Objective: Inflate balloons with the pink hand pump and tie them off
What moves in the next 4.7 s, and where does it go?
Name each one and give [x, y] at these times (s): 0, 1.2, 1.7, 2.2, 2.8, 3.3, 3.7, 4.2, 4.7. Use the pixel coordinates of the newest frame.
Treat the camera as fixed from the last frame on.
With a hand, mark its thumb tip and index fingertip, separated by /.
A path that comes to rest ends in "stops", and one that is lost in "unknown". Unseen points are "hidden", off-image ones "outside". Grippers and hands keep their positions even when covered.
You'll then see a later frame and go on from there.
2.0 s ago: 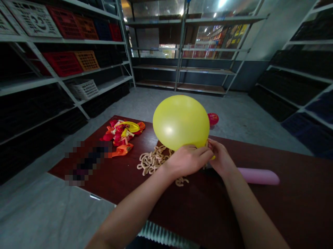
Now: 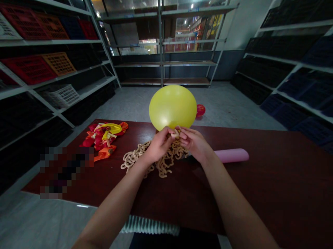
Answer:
yellow inflated balloon: [173, 108] [163, 110] [170, 109] [170, 109] [175, 111] [168, 110] [167, 110] [167, 110] [176, 110]
beige elastic tie: [176, 133] [172, 128] [177, 122] [174, 127] [173, 130] [176, 131] [170, 129] [162, 129] [172, 129]
left hand: [175, 136]/[175, 137] [171, 128]/[169, 123] [175, 133]/[177, 127] [173, 133]/[172, 131] [172, 131]/[173, 134] [173, 134]/[174, 131] [168, 130]/[167, 130] [152, 119]/[153, 126] [171, 128]/[174, 124]
right hand: [180, 130]/[177, 130] [167, 138]/[167, 140] [177, 128]/[177, 131] [178, 131]/[177, 132] [175, 133]/[175, 131] [175, 131]/[174, 133] [172, 132]/[169, 135] [168, 134]/[166, 138] [177, 129]/[175, 132]

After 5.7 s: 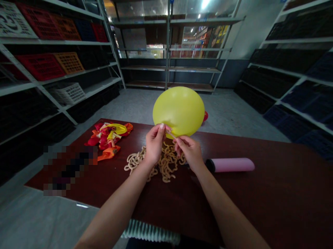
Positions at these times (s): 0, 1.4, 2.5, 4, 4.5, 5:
yellow inflated balloon: [178, 111] [175, 90] [136, 116] stops
orange balloon: [109, 153] hidden [101, 164] [189, 142] [187, 149] [143, 132]
pink hand pump: [228, 165] [228, 165] [235, 169] [207, 160] [205, 164] [195, 177]
left hand: [163, 124]/[168, 130] [174, 108]/[173, 100] [113, 161]/[113, 151] [182, 147]/[182, 142] [186, 154]/[189, 158] [153, 129]/[154, 125]
right hand: [176, 138]/[173, 142] [201, 131]/[196, 131] [212, 167]/[204, 156] [208, 139]/[196, 143] [203, 142]/[194, 143] [186, 150]/[176, 158]

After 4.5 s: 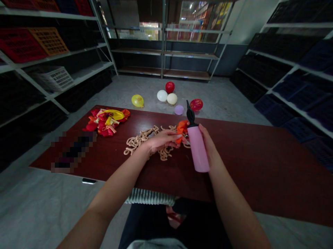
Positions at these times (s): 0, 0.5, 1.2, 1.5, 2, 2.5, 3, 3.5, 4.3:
orange balloon: [182, 129] [142, 116] [155, 116] [158, 118] [160, 119] [152, 121] [126, 124] [108, 126] [116, 121]
pink hand pump: [197, 144] [188, 153] [187, 156] [188, 156] [188, 157] [178, 159] [167, 152] [182, 142] [175, 139]
left hand: [180, 135]/[183, 138] [150, 114]/[150, 110] [158, 115]/[159, 114] [162, 117]/[164, 116] [166, 119]/[168, 119] [156, 113]/[166, 118] [135, 109]/[135, 124] [114, 109]/[120, 123] [135, 115]/[138, 127]
right hand: [196, 125]/[188, 127] [180, 132]/[171, 139] [177, 134]/[168, 142] [178, 133]/[169, 142] [179, 133]/[169, 141] [173, 138]/[164, 149] [168, 153]/[163, 146] [182, 150]/[180, 135] [176, 143]/[178, 132]

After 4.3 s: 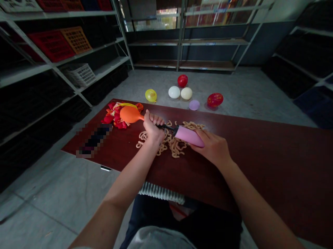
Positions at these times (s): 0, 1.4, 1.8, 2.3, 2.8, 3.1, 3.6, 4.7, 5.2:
orange balloon: [130, 114] [109, 115] [126, 111] [135, 109] [116, 113] [110, 113] [126, 107] [110, 114] [112, 112]
pink hand pump: [190, 137] [194, 136] [192, 138] [187, 135] [195, 136] [200, 134] [195, 137] stops
left hand: [148, 109]/[151, 122] [125, 109]/[131, 119] [143, 108]/[146, 120] [155, 109]/[156, 121] [139, 111]/[138, 119] [131, 109]/[132, 119] [147, 106]/[147, 120] [131, 108]/[133, 118] [134, 107]/[134, 120]
right hand: [191, 141]/[194, 129] [194, 141]/[198, 129] [192, 142]/[196, 131] [187, 141]/[191, 128] [196, 140]/[200, 129] [200, 140]/[206, 129] [195, 143]/[200, 132] [195, 139]/[202, 128] [197, 142]/[204, 132]

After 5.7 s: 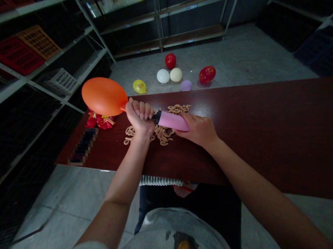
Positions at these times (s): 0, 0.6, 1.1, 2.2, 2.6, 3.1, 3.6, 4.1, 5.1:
orange balloon: [105, 97] [90, 112] [77, 118] [100, 103] [79, 116] [68, 112] [103, 92] [102, 102] [61, 99]
pink hand pump: [173, 122] [177, 118] [184, 117] [174, 118] [184, 116] [188, 119] [178, 120] [179, 118] [185, 120]
left hand: [131, 95]/[135, 114] [115, 102]/[120, 115] [99, 105]/[104, 118] [128, 100]/[131, 113] [107, 104]/[112, 117] [99, 102]/[108, 118] [132, 96]/[138, 115] [129, 99]/[134, 113] [100, 95]/[111, 115]
right hand: [174, 128]/[180, 117] [178, 125]/[183, 111] [183, 124]/[192, 110] [175, 126]/[181, 111] [183, 124]/[191, 109] [185, 127]/[191, 112] [177, 129]/[184, 116] [179, 126]/[184, 111] [183, 127]/[189, 112]

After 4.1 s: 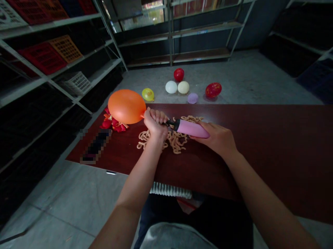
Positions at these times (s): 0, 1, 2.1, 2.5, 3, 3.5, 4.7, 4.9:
orange balloon: [127, 107] [97, 101] [111, 119] [95, 115] [118, 101] [126, 111] [94, 105] [113, 92]
pink hand pump: [192, 129] [199, 131] [198, 127] [201, 128] [193, 130] [187, 127] [195, 130] [189, 130]
left hand: [150, 106]/[153, 119] [128, 100]/[134, 119] [135, 110]/[138, 121] [121, 108]/[128, 123] [148, 102]/[153, 121] [151, 106]/[154, 121] [132, 104]/[138, 120] [148, 101]/[153, 120]
right hand: [192, 136]/[197, 122] [197, 137]/[202, 124] [197, 135]/[205, 120] [199, 135]/[206, 121] [191, 138]/[198, 126] [191, 133]/[194, 121] [199, 136]/[201, 127] [195, 138]/[197, 127]

